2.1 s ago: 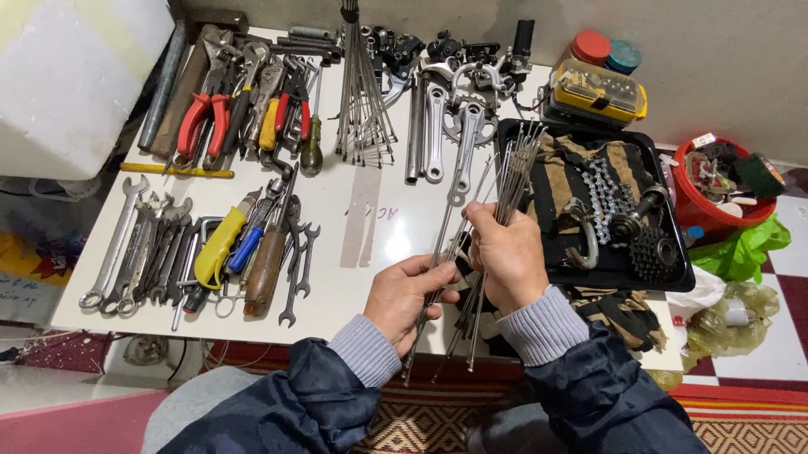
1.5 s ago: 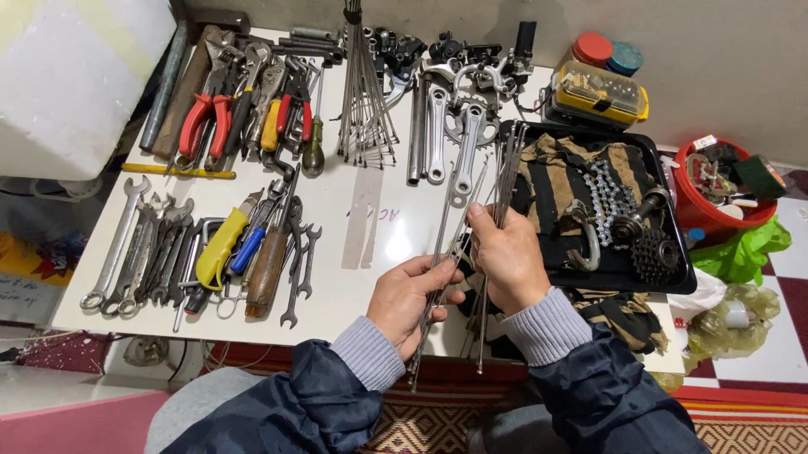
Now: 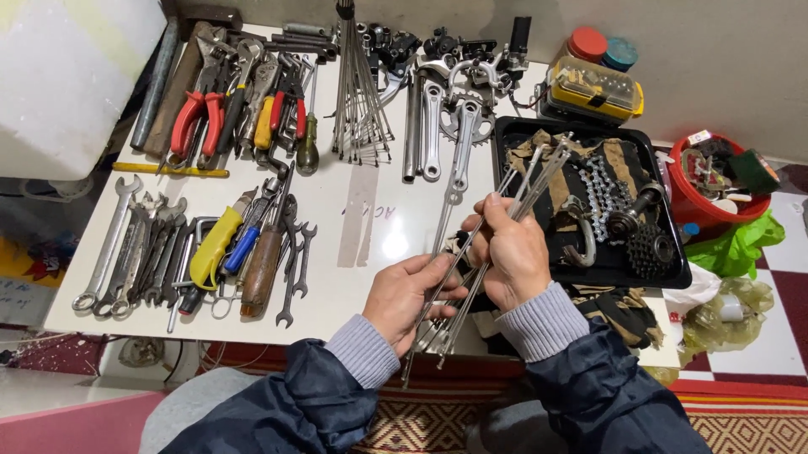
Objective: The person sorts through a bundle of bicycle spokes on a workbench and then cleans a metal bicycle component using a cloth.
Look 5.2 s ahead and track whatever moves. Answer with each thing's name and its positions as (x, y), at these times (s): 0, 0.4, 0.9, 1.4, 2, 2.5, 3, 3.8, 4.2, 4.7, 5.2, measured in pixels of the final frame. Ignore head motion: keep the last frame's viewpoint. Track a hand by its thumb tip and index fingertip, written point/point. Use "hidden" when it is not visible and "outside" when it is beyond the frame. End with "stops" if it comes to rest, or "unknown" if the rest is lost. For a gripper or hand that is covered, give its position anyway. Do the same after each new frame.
bundle of metal bicycle spokes: (492, 246) (489, 250) (488, 248) (488, 242) (497, 199) (468, 202) (448, 220) (451, 227) (438, 231) (441, 241) (445, 234)
left hand: (449, 255)/(454, 260) (451, 253)/(449, 261) (447, 255)/(446, 256) (460, 247)/(461, 253) (485, 263)/(479, 244) (465, 251)/(465, 229) (430, 257)/(436, 235) (434, 262)/(428, 268) (438, 253)/(430, 257) (443, 265)/(420, 288) (449, 269)/(423, 286)
right hand: (494, 193)/(479, 206) (479, 192)/(463, 201) (467, 196)/(459, 205) (471, 189)/(463, 203) (475, 156)/(464, 164) (430, 159)/(427, 140) (401, 196)/(487, 138) (396, 203)/(402, 200) (387, 203)/(392, 211) (392, 207)/(386, 247) (390, 200)/(406, 264)

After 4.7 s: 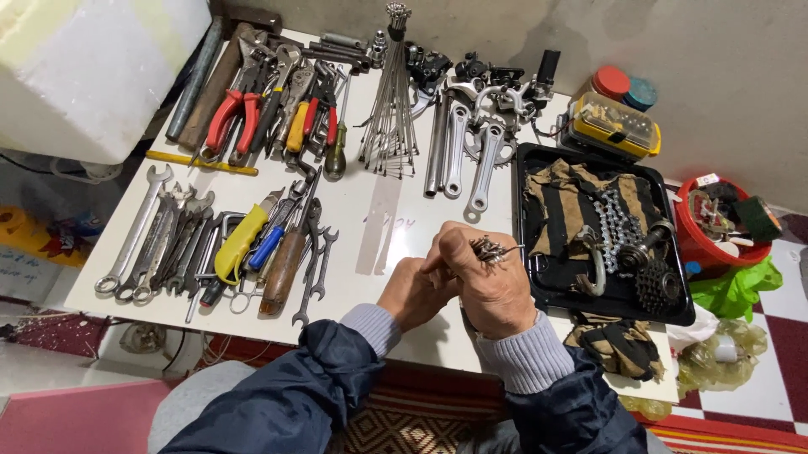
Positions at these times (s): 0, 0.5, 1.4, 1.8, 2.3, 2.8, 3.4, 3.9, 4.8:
bundle of metal bicycle spokes: (470, 259) (476, 253) (439, 254) (454, 250) (456, 275) (473, 270) (478, 259) (502, 250) (466, 238)
left hand: (464, 281)/(440, 301) (471, 286)/(444, 299) (461, 257)/(456, 273) (450, 267)/(456, 271) (485, 293)/(489, 290) (471, 271)/(488, 280) (478, 269)/(480, 280) (491, 250)/(502, 267) (461, 232)/(475, 259)
right hand: (436, 224)/(423, 261) (437, 218)/(444, 279) (499, 258)/(438, 198) (426, 262)/(461, 200) (471, 270)/(475, 275) (486, 265)/(490, 265) (491, 244)/(484, 242) (510, 243)/(516, 241) (559, 202)/(556, 145)

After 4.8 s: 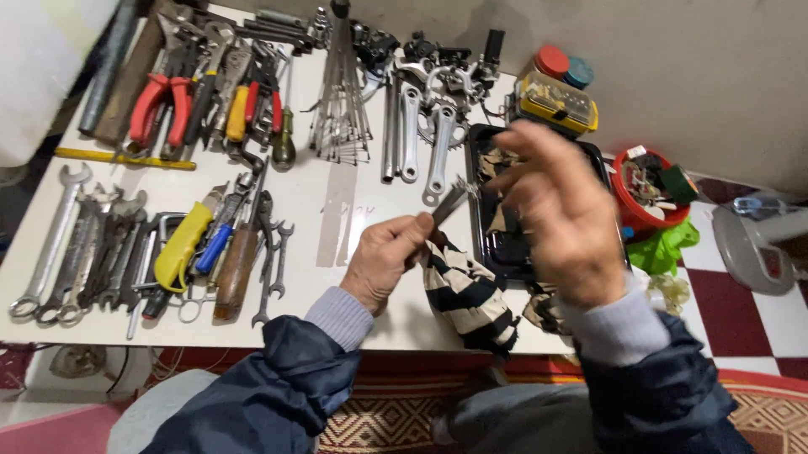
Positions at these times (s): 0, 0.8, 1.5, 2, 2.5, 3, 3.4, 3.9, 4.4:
bundle of metal bicycle spokes: (432, 222) (445, 224) (443, 225) (458, 246) (455, 245) (441, 240) (413, 275) (407, 274) (408, 270)
black rubber band: hidden hidden (507, 221) (494, 233) (480, 245) (510, 238) (501, 242) (492, 245) (506, 251)
left hand: (428, 217)/(442, 243) (452, 219)/(456, 235) (456, 213)/(460, 223) (468, 220)/(475, 253) (466, 219)/(469, 257) (455, 217)/(462, 247) (478, 243)/(473, 256) (488, 252)/(446, 284) (489, 268)/(439, 295)
right hand: (524, 181)/(518, 125) (498, 250)/(499, 244) (516, 222)/(515, 212) (489, 236)/(488, 227) (491, 256)/(487, 242) (518, 240)/(514, 236) (510, 242)/(507, 236) (500, 250)/(496, 246) (511, 242)/(510, 241)

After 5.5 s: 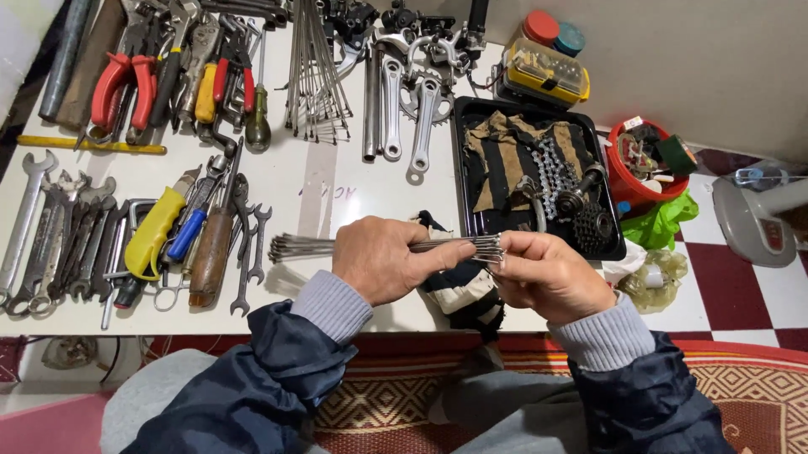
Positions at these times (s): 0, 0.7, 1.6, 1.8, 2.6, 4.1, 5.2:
bundle of metal bicycle spokes: (389, 248) (377, 235) (374, 236) (372, 234) (400, 249) (415, 263) (428, 274)
black rubber band: (497, 247) (487, 261) (488, 256) (489, 261) (495, 258) (483, 247) (507, 267)
left hand: (468, 248)/(417, 275) (465, 262)/(405, 261) (466, 260)/(405, 254) (467, 264)/(405, 256) (476, 255)/(425, 276) (477, 233)/(460, 255) (492, 274)/(438, 297)
right hand: (493, 261)/(492, 267) (500, 280)/(504, 287) (498, 279)/(504, 292) (493, 284)/(501, 295) (513, 265)/(492, 235) (499, 255)/(490, 256) (534, 265)/(515, 252)

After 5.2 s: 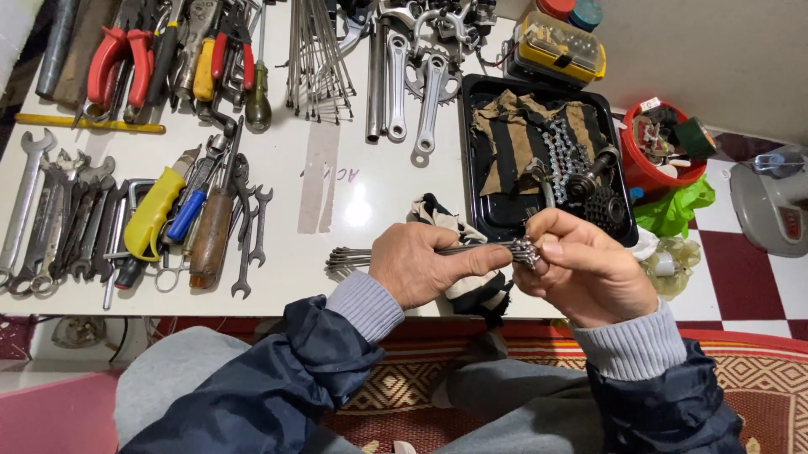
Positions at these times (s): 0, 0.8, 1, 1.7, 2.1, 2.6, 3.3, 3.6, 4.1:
bundle of metal bicycle spokes: (436, 256) (426, 252) (428, 250) (459, 269) (461, 251) (452, 245) (453, 247) (437, 258) (427, 271)
black rubber band: (518, 250) (507, 245) (508, 244) (502, 246) (498, 247) (501, 264) (510, 257) (503, 238) (516, 279)
left hand: (502, 256)/(445, 279) (499, 260)/(443, 276) (496, 263)/(449, 275) (501, 260)/(449, 295) (493, 239)/(454, 280) (478, 220)/(444, 273) (490, 227)/(438, 269) (494, 233)/(424, 265) (507, 284)/(426, 273)
right hand: (546, 247)/(527, 234) (536, 242)/(524, 240) (529, 249)/(518, 256) (502, 270)/(495, 268) (523, 251)/(511, 254) (553, 246)/(524, 261) (525, 274)/(530, 274) (528, 251)/(529, 245) (525, 266)/(537, 266)

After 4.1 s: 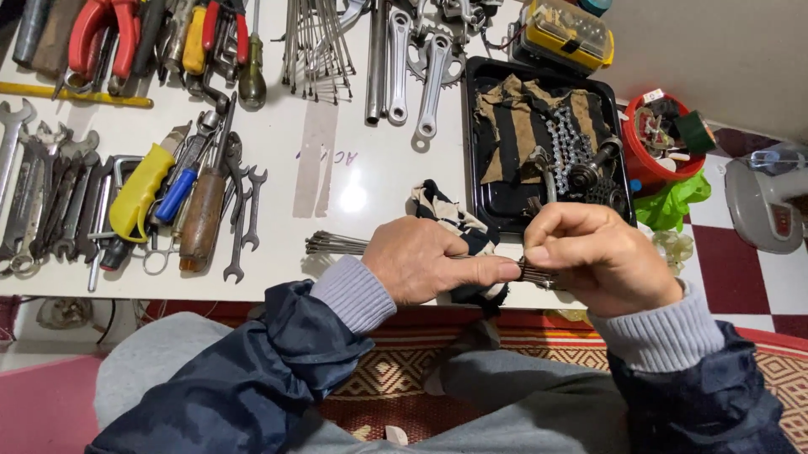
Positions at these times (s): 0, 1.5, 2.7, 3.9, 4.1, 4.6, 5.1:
bundle of metal bicycle spokes: (429, 259) (471, 253) (443, 217) (375, 191) (348, 166) (360, 146) (331, 112)
black rubber band: (521, 269) (507, 246) (493, 194) (419, 144) (397, 123) (397, 82) (377, 57)
left hand: (512, 273)/(428, 261) (493, 246)/(492, 285) (460, 238)/(465, 219) (339, 207)/(367, 169) (344, 176)/(351, 144) (282, 128)/(291, 110) (238, 101)/(246, 85)
right hand: (532, 255)/(543, 255) (548, 251)/(531, 223) (484, 206)/(498, 193) (413, 128)/(424, 124) (406, 109)/(404, 115) (401, 51)/(400, 59) (400, 37)/(377, 37)

